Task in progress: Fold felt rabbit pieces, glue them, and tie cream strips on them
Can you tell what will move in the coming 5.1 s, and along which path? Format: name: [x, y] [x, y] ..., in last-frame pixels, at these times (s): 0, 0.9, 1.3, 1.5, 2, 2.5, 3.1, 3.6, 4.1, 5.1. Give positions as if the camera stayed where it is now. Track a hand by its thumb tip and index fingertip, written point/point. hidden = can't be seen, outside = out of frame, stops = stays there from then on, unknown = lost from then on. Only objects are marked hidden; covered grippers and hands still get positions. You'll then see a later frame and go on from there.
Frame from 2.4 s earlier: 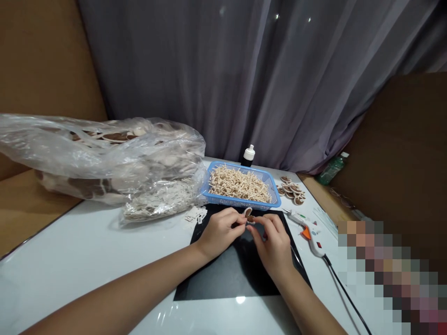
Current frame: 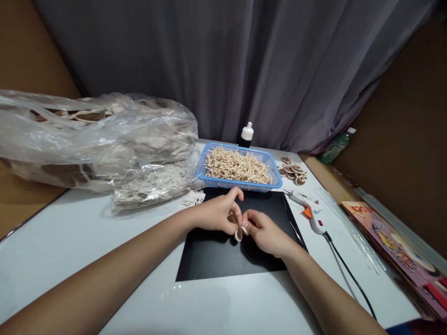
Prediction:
brown and cream felt rabbit piece: [239, 230] [239, 215] [240, 208] [240, 208] [240, 206] [240, 206] [236, 201] [236, 206] [228, 185] [229, 200]
left hand: [239, 233]/[243, 205] [243, 222]/[239, 201] [242, 213]/[233, 197] [242, 212]/[232, 198] [243, 211]/[232, 198] [243, 210]/[232, 198] [242, 206]/[231, 191] [241, 208]/[232, 190] [233, 185]/[215, 178] [232, 201]/[229, 185]
right hand: [243, 223]/[245, 228] [254, 218]/[247, 222] [256, 214]/[254, 214] [254, 214]/[250, 207] [251, 212]/[245, 211] [246, 206]/[250, 202] [240, 213]/[246, 196] [244, 191]/[247, 202] [239, 195]/[235, 203] [243, 203]/[243, 206]

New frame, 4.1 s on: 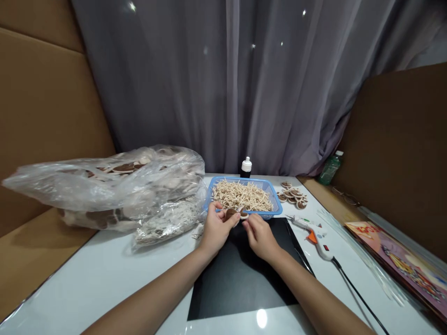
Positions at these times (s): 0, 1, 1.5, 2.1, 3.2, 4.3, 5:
brown and cream felt rabbit piece: [236, 215] [238, 229] [234, 227] [235, 226] [245, 247] [239, 221] [255, 230]
left hand: [239, 215]/[224, 210] [240, 230]/[236, 215] [235, 230]/[234, 217] [241, 230]/[232, 217] [246, 241]/[237, 228] [233, 212]/[241, 211] [254, 235]/[249, 224]
right hand: [246, 224]/[243, 232] [250, 231]/[251, 234] [245, 225]/[238, 214] [243, 231]/[238, 235] [250, 224]/[246, 226] [313, 212]/[300, 216] [261, 230]/[258, 223]

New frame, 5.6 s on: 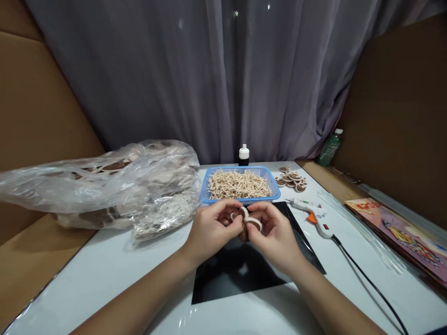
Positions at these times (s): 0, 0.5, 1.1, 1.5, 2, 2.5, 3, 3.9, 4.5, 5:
brown and cream felt rabbit piece: [245, 222] [245, 224] [248, 215] [243, 213] [246, 213] [246, 225] [248, 229] [248, 232] [248, 225] [234, 220]
left hand: [240, 217]/[241, 207] [241, 223]/[247, 211] [250, 216]/[249, 219] [240, 213]/[242, 221] [248, 215]/[246, 215] [246, 218]/[241, 211] [251, 229]/[247, 222] [248, 230]/[247, 228] [249, 225]/[239, 212] [239, 224]/[233, 212]
right hand: [249, 226]/[249, 211] [250, 226]/[250, 214] [253, 213]/[252, 214] [244, 212]/[244, 220] [249, 211]/[249, 217] [251, 212]/[250, 216] [250, 211]/[253, 218] [249, 212]/[251, 221] [253, 207]/[248, 213] [377, 314]/[341, 307]

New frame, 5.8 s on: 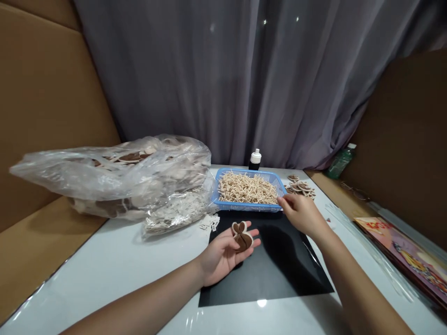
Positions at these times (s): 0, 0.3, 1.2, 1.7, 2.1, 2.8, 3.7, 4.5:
brown and cream felt rabbit piece: [242, 235] [245, 238] [248, 233] [239, 226] stops
white hot glue gun with orange trigger: [325, 226] [325, 226] [338, 219] [301, 233] [292, 240] [278, 251] stops
left hand: [240, 244]/[249, 224] [246, 253]/[252, 228] [248, 240]/[254, 236] [245, 228]/[246, 229] stops
right hand: [278, 197]/[283, 209] [272, 212]/[273, 226] [333, 240]/[333, 242] [287, 248]/[279, 245] unknown

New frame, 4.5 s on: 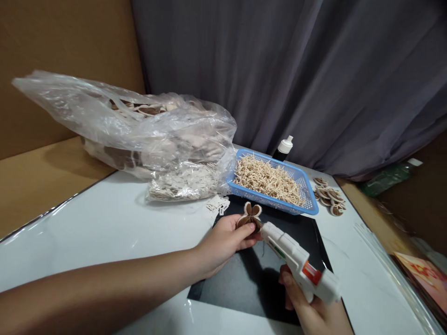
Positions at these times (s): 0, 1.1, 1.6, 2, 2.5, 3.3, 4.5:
white hot glue gun with orange trigger: [295, 259] [289, 256] [288, 252] [309, 239] [335, 253] hidden hidden
left hand: [259, 225]/[261, 226] [256, 223]/[258, 222] [257, 222]/[257, 222] [253, 218]/[253, 220] [249, 218]/[252, 225] [249, 221]/[255, 224] [255, 221]/[258, 223]
right hand: [285, 274]/[280, 283] [278, 276]/[276, 284] [279, 271]/[277, 284] [301, 249]/[306, 266] [329, 249]/[346, 280] [259, 181]/[261, 175] [292, 200]/[288, 201]

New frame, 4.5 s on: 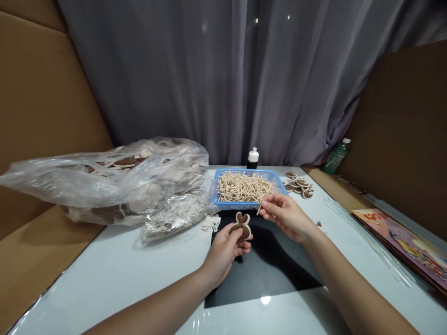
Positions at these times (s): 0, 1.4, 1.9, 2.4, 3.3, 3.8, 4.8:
brown and cream felt rabbit piece: [242, 226] [250, 239] [251, 238] [251, 240] [236, 225] [243, 230] [244, 233]
cream string bow: [260, 207] [250, 235] [250, 234] [250, 235] [236, 223] [243, 228] [243, 230]
left hand: [244, 228]/[248, 228] [254, 238]/[254, 247] [252, 237]/[255, 240] [253, 241]/[256, 242] [238, 226]/[240, 228] [246, 231]/[247, 230] [246, 235]/[248, 233]
right hand: [262, 202]/[262, 203] [251, 233]/[261, 226] [258, 230]/[259, 221] [251, 235]/[257, 222] [273, 213]/[267, 216] [253, 231]/[253, 231] [260, 231]/[260, 240]

